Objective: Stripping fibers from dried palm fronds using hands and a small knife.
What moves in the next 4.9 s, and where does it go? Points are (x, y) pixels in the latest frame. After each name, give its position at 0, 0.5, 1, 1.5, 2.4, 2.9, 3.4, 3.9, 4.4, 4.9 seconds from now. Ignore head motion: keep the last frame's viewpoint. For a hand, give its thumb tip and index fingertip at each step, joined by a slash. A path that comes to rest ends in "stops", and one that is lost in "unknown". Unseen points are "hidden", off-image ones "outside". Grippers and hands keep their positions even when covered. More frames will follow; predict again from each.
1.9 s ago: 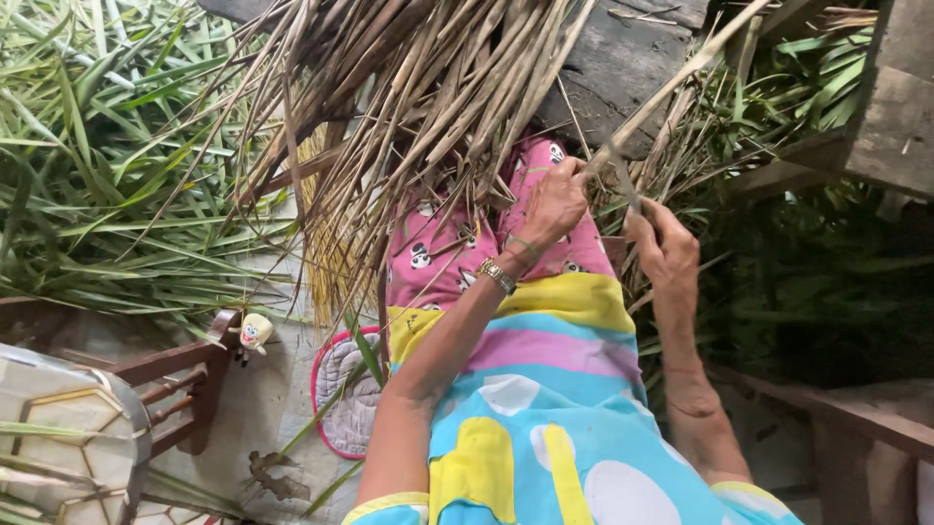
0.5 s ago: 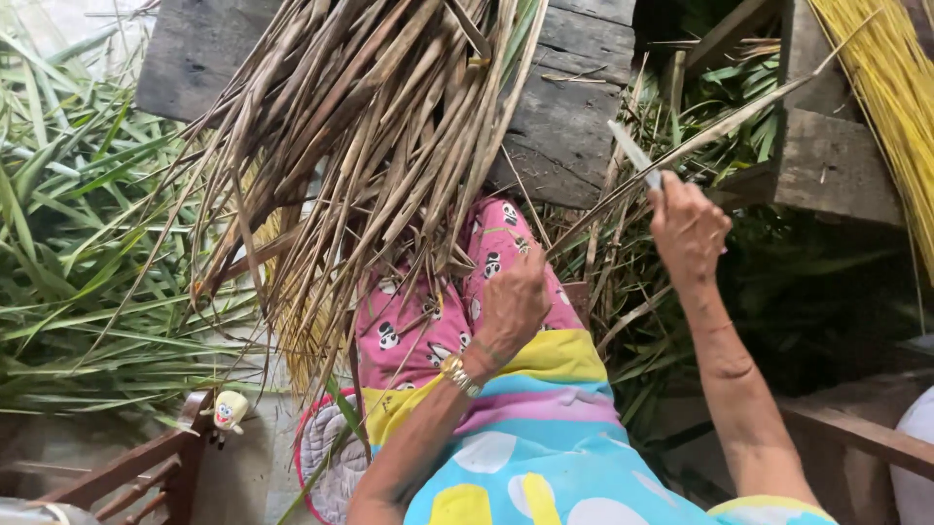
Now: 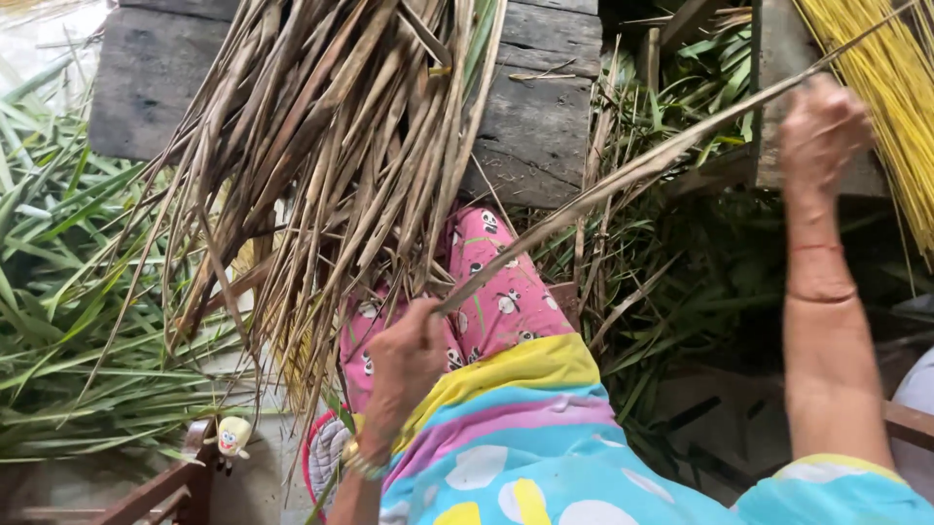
small purple-handled knife: (807, 88) (677, 211) (607, 235) (611, 236) (635, 247) (569, 281) (559, 276) (576, 265) (577, 259) (587, 236)
dried palm leaflet: (649, 163) (576, 139) (625, 146) (622, 151) (604, 181) (616, 192) (602, 192) (603, 187) stops
left hand: (435, 314)/(442, 315) (512, 270)/(515, 259) (562, 254)/(564, 250) (566, 249)/(572, 249) (559, 250)/(561, 249) (559, 275)/(562, 274) (547, 272)/(552, 271) (543, 282)/(546, 284) (535, 292)/(537, 295) (507, 336)/(507, 335)
right hand: (805, 84)/(828, 90) (682, 209)/(675, 197) (576, 234)/(584, 250) (580, 237)/(590, 251) (627, 261)/(628, 253) (568, 298)/(567, 266) (557, 288)/(562, 264) (566, 247)/(564, 231) (575, 240)/(567, 226) (593, 211)/(580, 202)

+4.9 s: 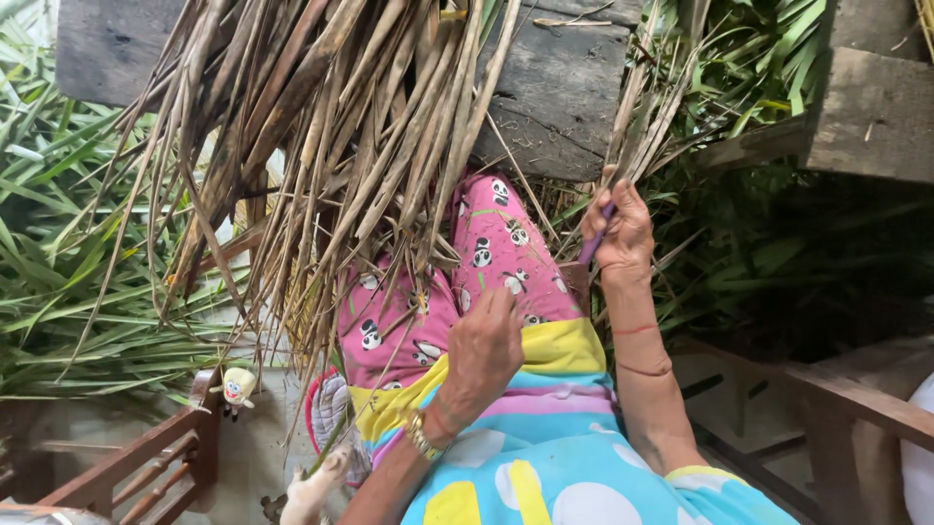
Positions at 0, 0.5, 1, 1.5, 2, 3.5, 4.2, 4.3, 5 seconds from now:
small purple-handled knife: (609, 207) (608, 198) (663, 165) (676, 169) (697, 208) (598, 203) (612, 185) (610, 182) (637, 165)
dried palm leaflet: (639, 153) (628, 167) (624, 200) (579, 249) (604, 229) (606, 173) (597, 187) (597, 187) (590, 194)
left hand: (514, 314)/(514, 313) (468, 344)/(467, 351) (412, 372)/(416, 378) (388, 349)/(389, 356) (457, 293)/(464, 296) (482, 319)/(485, 326) (442, 357)/(455, 360) (441, 360)/(455, 358) (422, 381)/(431, 372)
right hand: (618, 180)/(605, 169) (620, 168)/(605, 182) (677, 133)/(663, 142) (670, 159)/(698, 173) (683, 214)/(707, 194) (597, 183)/(587, 176) (613, 164)/(602, 163) (611, 163)/(603, 163) (637, 142)/(638, 151)

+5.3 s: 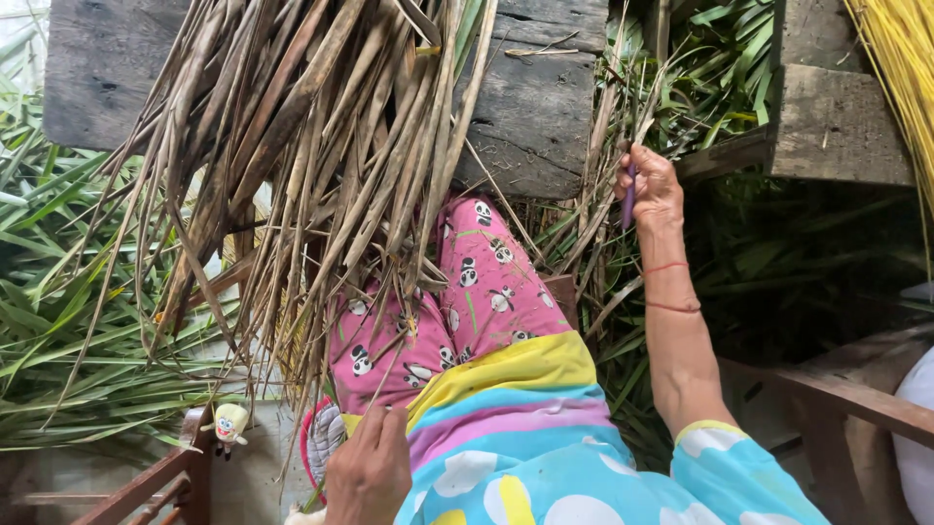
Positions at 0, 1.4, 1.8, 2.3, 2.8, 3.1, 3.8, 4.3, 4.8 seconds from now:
small purple-handled knife: (632, 166) (548, 281) (542, 280) (538, 280) (556, 292) (587, 249) (541, 281) (561, 274) (596, 234)
dried palm leaflet: (562, 241) (551, 274) (549, 276) (545, 269) (545, 275) (562, 261) (536, 286) (535, 275) (546, 273)
left hand: (394, 420)/(401, 422) (551, 282)/(549, 290) (547, 281)/(543, 289) (539, 278)/(541, 288) (542, 292)/(547, 300) (534, 315)/(539, 327) (524, 300)/(530, 302) (512, 322)/(515, 329) (482, 360)/(493, 362)
right hand: (633, 142)/(630, 149) (554, 299)/(546, 269) (545, 293)/(541, 270) (538, 289)/(535, 268) (549, 289)/(541, 270) (583, 231)/(572, 224) (535, 288)/(534, 276) (552, 258)/(547, 247) (595, 213)/(581, 204)

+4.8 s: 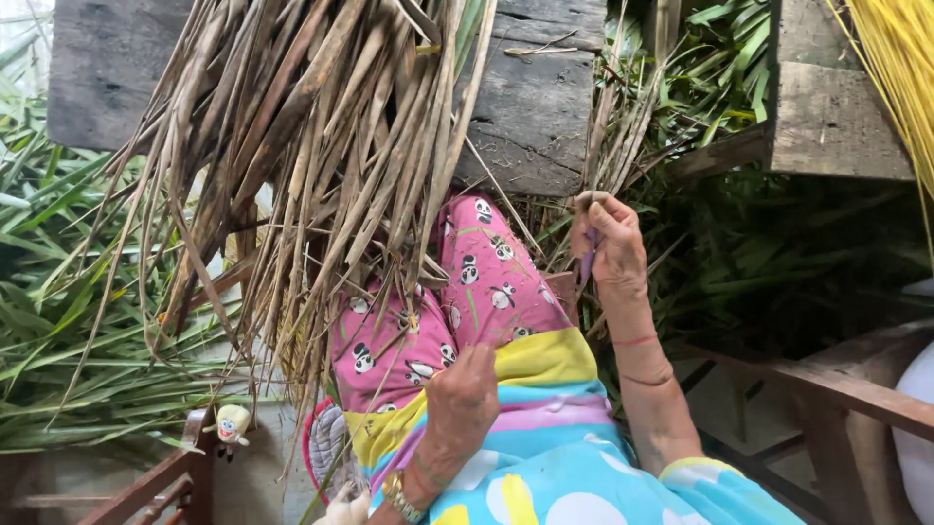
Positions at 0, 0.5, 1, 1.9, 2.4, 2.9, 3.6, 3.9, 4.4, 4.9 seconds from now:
small purple-handled knife: (593, 230) (612, 206) (636, 183) (526, 273) (562, 227) (523, 277) (596, 225) (589, 221) (594, 216) (597, 217)
dried palm leaflet: (543, 270) (543, 265) (540, 262) (486, 249) (517, 247) (522, 276) (564, 259) (562, 250) (566, 246) (564, 234)
left hand: (481, 357)/(491, 359) (440, 394)/(443, 408) (398, 418)/(399, 427) (495, 245)/(487, 245) (508, 291)/(496, 284) (527, 284)/(532, 303) (540, 298)/(547, 313) (541, 292)/(549, 306) (544, 290)/(551, 301) (531, 282)/(545, 285)
right hand: (590, 209)/(577, 201) (611, 182)/(598, 177) (634, 153)/(626, 153) (520, 270)/(504, 256) (563, 230)/(545, 218) (529, 292)/(525, 272) (597, 205)/(584, 201) (586, 199)/(574, 196) (589, 196)/(584, 184) (589, 195)/(591, 180)

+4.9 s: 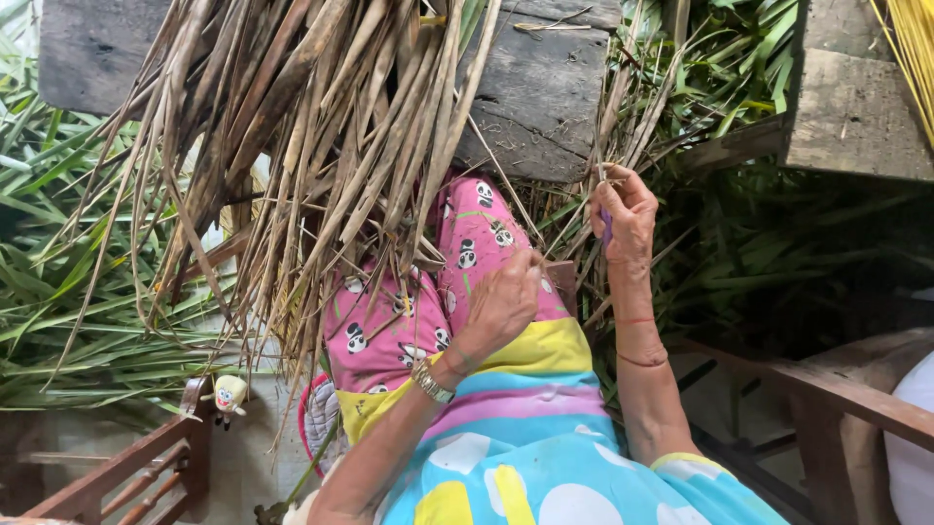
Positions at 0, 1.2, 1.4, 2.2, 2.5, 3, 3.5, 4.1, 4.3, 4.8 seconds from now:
small purple-handled knife: (604, 207) (602, 225) (556, 199) (548, 218) (546, 224) (588, 194) (552, 217) (564, 207) (559, 214) (585, 199)
dried palm leaflet: (569, 223) (536, 200) (536, 196) (536, 202) (533, 203) (535, 201) (538, 200) (544, 197) stops
left hand: (532, 270)/(546, 274) (523, 214)/(526, 221) (522, 212)/(526, 220) (524, 214)/(531, 223) (525, 219)/(532, 222) (528, 219)/(533, 224) (529, 215)/(533, 220) (534, 215)/(531, 219) (537, 220)/(535, 221) (537, 222)/(533, 223)
right hand: (598, 184)/(601, 168) (595, 203)/(599, 185) (554, 213)/(563, 196) (559, 228)/(565, 218) (554, 230)/(557, 218) (580, 211)/(584, 204) (570, 220)/(576, 218) (563, 216)/(568, 213) (565, 217)/(569, 213) (580, 203)/(584, 206)

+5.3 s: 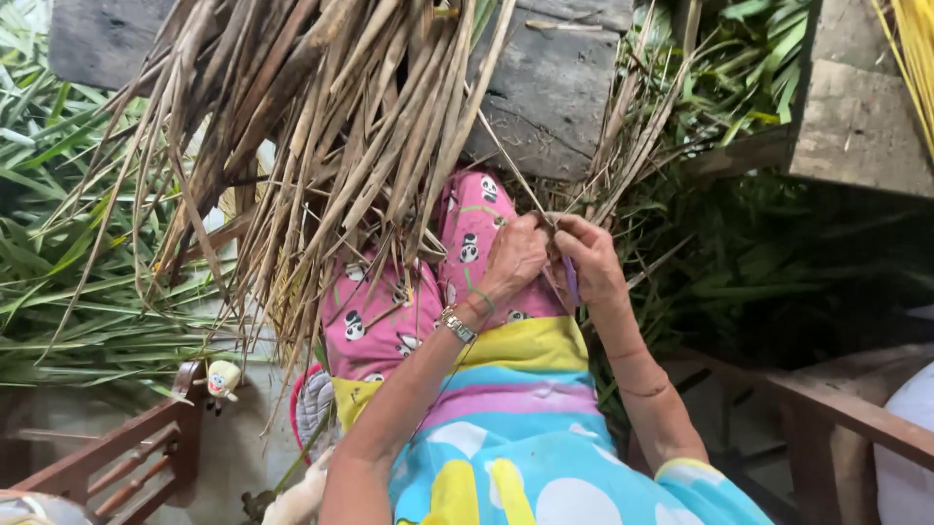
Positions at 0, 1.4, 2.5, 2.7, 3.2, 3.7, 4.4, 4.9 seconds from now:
small purple-handled knife: (562, 248) (645, 211) (601, 233) (598, 233) (667, 219) (627, 229) (587, 235) (590, 242)
dried palm leaflet: (549, 220) (526, 257) (563, 264) (563, 264) (526, 304) (428, 316) (560, 225) (547, 240)
left hand: (543, 230)/(547, 236) (504, 267)/(509, 276) (526, 307)/(533, 305) (527, 306)/(535, 303) (504, 325)/(502, 335) (338, 225)/(390, 204) (559, 228)/(564, 223) (527, 259)/(533, 267)
right hand: (552, 235)/(547, 219) (640, 201)/(643, 187) (599, 232)/(588, 224) (595, 232)/(587, 222) (651, 205)/(650, 197) (624, 217)/(624, 211) (581, 224)/(578, 189) (581, 224)/(575, 211)

